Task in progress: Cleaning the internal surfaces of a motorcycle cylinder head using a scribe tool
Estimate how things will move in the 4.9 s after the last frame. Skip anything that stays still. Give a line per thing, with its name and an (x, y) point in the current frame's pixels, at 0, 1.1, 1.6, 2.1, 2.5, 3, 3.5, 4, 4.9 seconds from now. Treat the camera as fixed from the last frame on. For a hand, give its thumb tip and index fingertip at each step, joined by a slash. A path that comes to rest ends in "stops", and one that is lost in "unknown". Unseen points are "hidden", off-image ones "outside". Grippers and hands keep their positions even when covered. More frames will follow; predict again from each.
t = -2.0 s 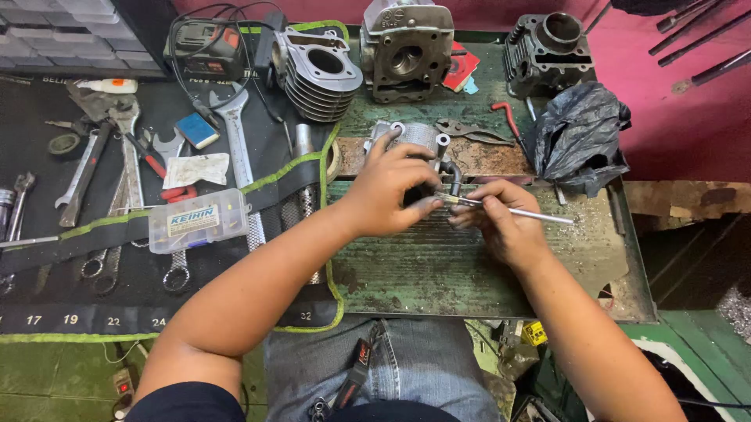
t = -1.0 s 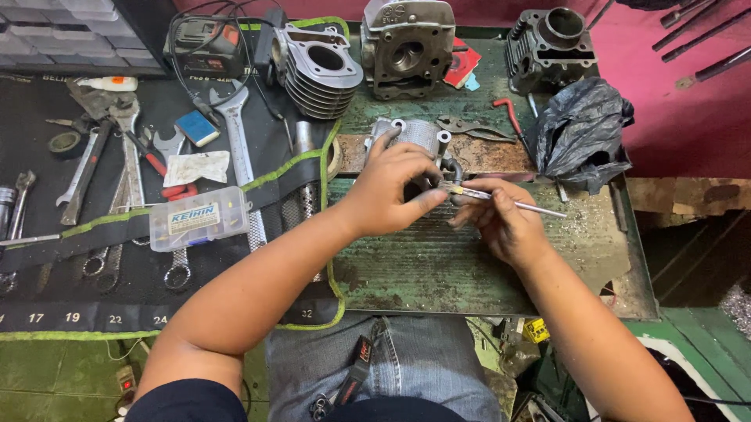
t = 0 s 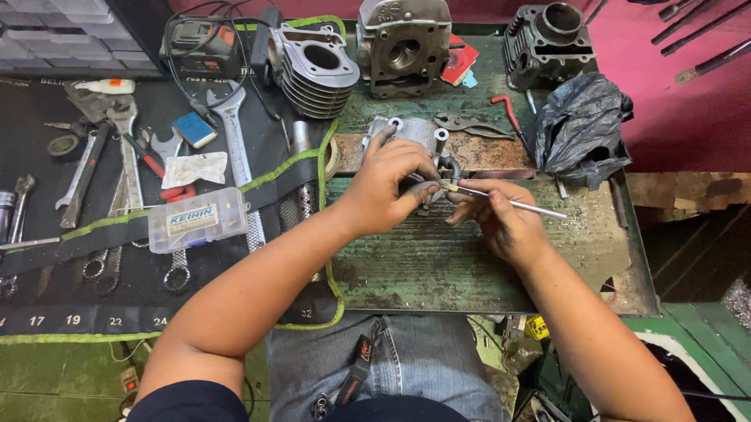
thin silver-handled brush (scribe tool): (505, 200) (521, 197) (494, 220) (507, 221) (511, 202) (538, 187) (526, 176) stops
left hand: (439, 186)/(431, 182) (417, 163)/(411, 164) (429, 198)/(429, 146) (425, 208)/(426, 143) (428, 216)/(423, 143) (433, 204)/(422, 127) (429, 197)/(414, 135) (432, 195)/(395, 113) (400, 172)/(391, 118)
right hand: (496, 194)/(464, 182) (513, 189)/(481, 176) (465, 203)/(453, 195) (473, 202)/(459, 204) (474, 187)/(459, 184) (508, 178)/(487, 181) (498, 171)/(483, 176) (489, 171)/(475, 181) (497, 168)/(482, 176)

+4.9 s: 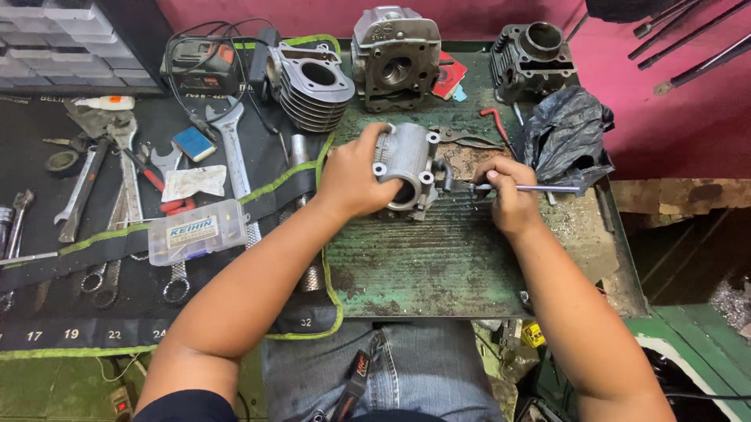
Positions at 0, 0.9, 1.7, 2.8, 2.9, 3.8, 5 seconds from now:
silver cylinder head with valve springs: (407, 169) (409, 165) (410, 171) (414, 179) (414, 178) (415, 183) (407, 164)
thin silver-handled brush (scribe tool): (516, 188) (525, 192) (519, 194) (526, 196) (526, 195) (528, 195) (530, 200)
left hand: (397, 181)/(388, 130) (388, 168)/(386, 125) (392, 176)/(389, 131) (398, 189)/(398, 136) (396, 190)/(398, 136) (400, 192)/(400, 138) (381, 155)/(384, 118)
right hand: (489, 176)/(475, 184) (497, 174)/(479, 178) (495, 175)/(476, 180) (501, 176)/(482, 182) (500, 175)/(481, 182) (506, 174)/(483, 177) (529, 175)/(497, 166)

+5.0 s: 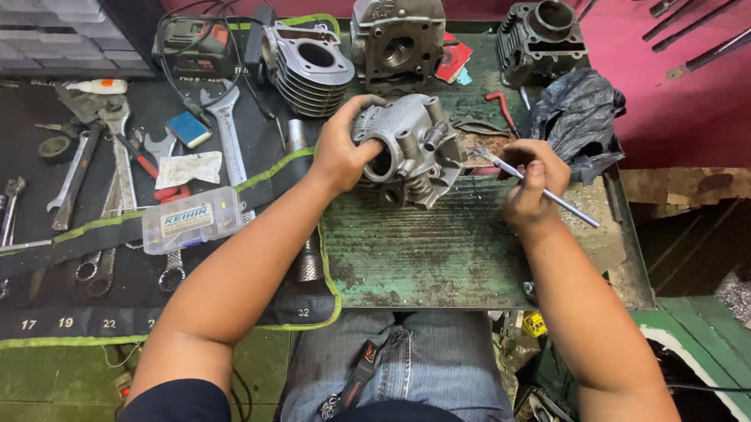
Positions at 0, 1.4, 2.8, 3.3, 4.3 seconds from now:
thin silver-handled brush (scribe tool): (537, 188) (485, 214) (473, 230) (495, 229) (477, 228)
left hand: (381, 140)/(384, 100) (379, 152)/(402, 101) (433, 202)/(409, 100) (437, 203)/(410, 99) (433, 194)/(396, 90)
right hand: (537, 160)/(503, 151) (449, 196)/(451, 173) (430, 192)/(427, 188) (443, 196)/(441, 189) (443, 195)/(440, 185)

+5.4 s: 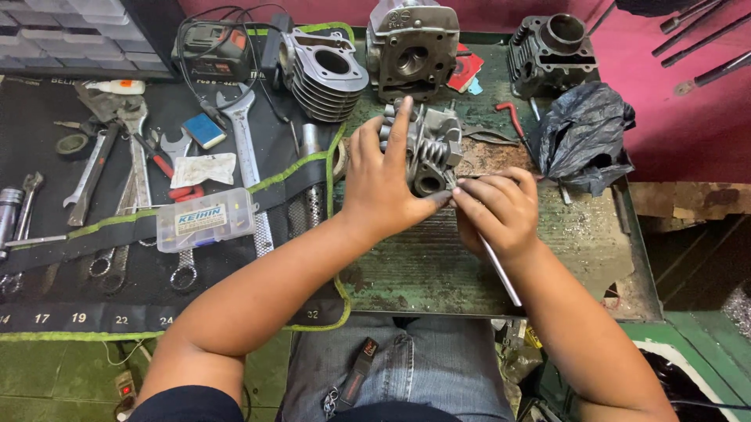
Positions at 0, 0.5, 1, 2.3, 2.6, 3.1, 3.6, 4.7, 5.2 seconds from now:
thin silver-handled brush (scribe tool): (486, 245) (496, 229) (495, 232) (487, 211) (488, 213) (487, 206) (482, 210) (502, 196) (502, 203)
left hand: (451, 196)/(405, 99) (452, 197)/(409, 99) (443, 197)/(408, 114) (438, 187)/(399, 120) (436, 186)/(396, 118) (438, 186)/(397, 118) (434, 186)/(397, 114) (442, 188)/(403, 121) (442, 190)/(403, 122)
right hand: (452, 213)/(452, 197) (465, 190)/(463, 183) (467, 190)/(457, 184) (458, 164)/(448, 158) (458, 169)/(448, 164) (456, 158)/(450, 154) (455, 166)/(443, 160) (460, 165)/(453, 162) (459, 166)/(457, 160)

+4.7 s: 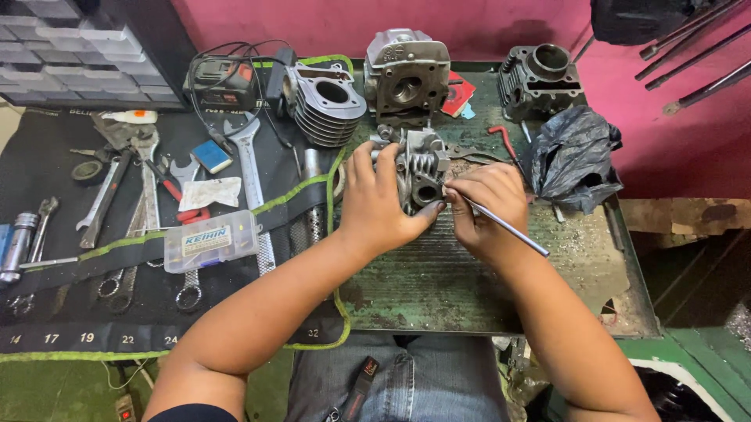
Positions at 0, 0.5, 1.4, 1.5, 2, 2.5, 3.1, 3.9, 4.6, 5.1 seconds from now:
thin silver-handled brush (scribe tool): (490, 216) (491, 222) (533, 199) (533, 207) (498, 222) (493, 229) (459, 259) (456, 264) (456, 245) (453, 244)
left hand: (435, 208)/(397, 147) (436, 210)/(397, 148) (437, 214)/(400, 149) (438, 210)/(394, 144) (415, 176)/(390, 137) (399, 167)/(388, 136) (396, 166)/(388, 135) (398, 168)/(386, 136) (396, 170)/(390, 139) (403, 179)/(394, 143)
right hand: (450, 187)/(444, 184) (449, 188)/(448, 182) (471, 182)/(462, 185) (480, 179)/(472, 178) (452, 197)/(445, 195) (451, 200)/(444, 190) (428, 223)/(423, 221) (425, 229)/(418, 224) (429, 203)/(417, 197) (432, 204)/(423, 198)

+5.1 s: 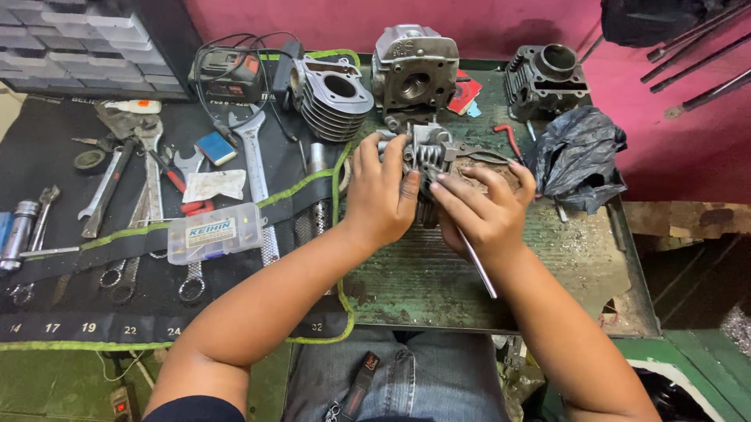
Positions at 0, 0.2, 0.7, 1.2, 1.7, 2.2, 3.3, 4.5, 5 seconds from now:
silver cylinder head with valve springs: (420, 171) (415, 170) (413, 166) (423, 160) (431, 162) (444, 182) (436, 195) (438, 169) (438, 168)
thin silver-handled brush (scribe tool): (464, 239) (472, 245) (512, 234) (513, 218) (524, 207) (517, 193) (495, 199) stops
left hand: (414, 173)/(406, 137) (410, 170)/(399, 135) (439, 197)/(402, 134) (439, 207)/(414, 135) (448, 219)/(417, 146) (444, 232)/(438, 182) (424, 249)/(445, 210) (395, 211)/(447, 177) (396, 203)/(446, 179)
right hand: (443, 199)/(434, 193) (444, 204)/(434, 196) (477, 201)/(473, 188) (492, 183)/(485, 165) (510, 171)/(501, 156) (496, 162)/(486, 161) (472, 173)/(470, 168) (499, 161)/(491, 173) (496, 161)/(489, 168)

